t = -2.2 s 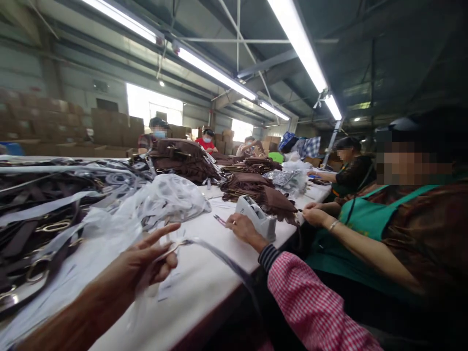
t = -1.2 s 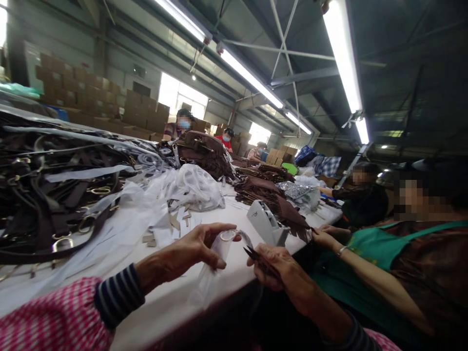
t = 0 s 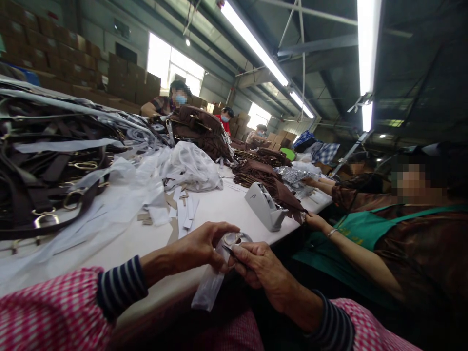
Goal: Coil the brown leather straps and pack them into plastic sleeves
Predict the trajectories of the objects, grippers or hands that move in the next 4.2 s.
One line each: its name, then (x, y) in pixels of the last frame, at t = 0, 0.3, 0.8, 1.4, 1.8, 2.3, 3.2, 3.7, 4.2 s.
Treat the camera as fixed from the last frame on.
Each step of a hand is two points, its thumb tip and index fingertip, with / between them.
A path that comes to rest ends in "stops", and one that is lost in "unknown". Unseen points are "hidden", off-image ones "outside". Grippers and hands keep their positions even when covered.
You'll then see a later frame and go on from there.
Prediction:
pink thread snips: (238, 256) (239, 259) (237, 260) (231, 254) (239, 259) (237, 259) (227, 252) stops
left hand: (231, 273)/(242, 236) (227, 272)/(241, 236) (228, 274)/(241, 236) (225, 280)/(242, 240) (222, 278)/(242, 239) (223, 275)/(240, 239) (219, 275)/(240, 241) stops

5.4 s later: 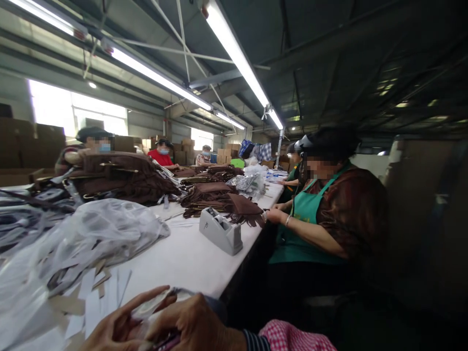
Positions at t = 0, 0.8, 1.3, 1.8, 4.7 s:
brown strap in translucent plastic sleeve: (157, 307) (153, 316) (149, 323) (178, 350) (220, 293)
pink thread snips: (165, 343) (156, 295) (152, 275) (155, 281) (155, 281)
right hand: outside (219, 201)/(220, 199) (153, 275)/(152, 271) (203, 305)/(190, 305) (232, 320)/(213, 319)

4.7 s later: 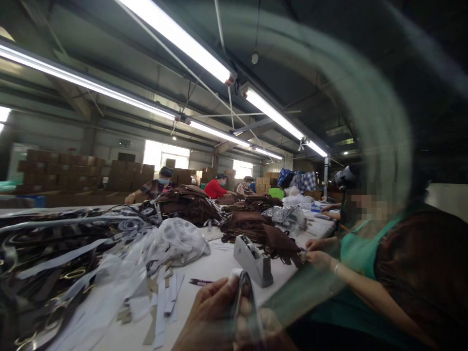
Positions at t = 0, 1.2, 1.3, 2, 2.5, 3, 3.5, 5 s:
brown strap in translucent plastic sleeve: (243, 292) (247, 257) (247, 237) (221, 302) (195, 256) (191, 251) (190, 312) (181, 302)
right hand: (250, 314)/(238, 316) (258, 256)/(252, 275) (251, 270)/(244, 285) (248, 275)/(249, 270) (214, 294)/(207, 311) (203, 320)/(184, 341) (218, 336)/(212, 323) (189, 300)/(189, 299)

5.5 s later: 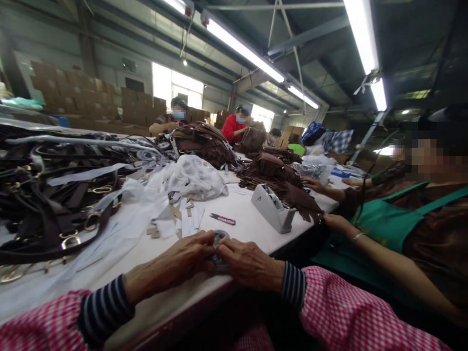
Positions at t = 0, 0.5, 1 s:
left hand: (215, 265)/(217, 263) (207, 260)/(206, 269) (211, 257)/(219, 249)
right hand: (226, 265)/(217, 258) (241, 258)/(228, 248) (225, 252)/(218, 250)

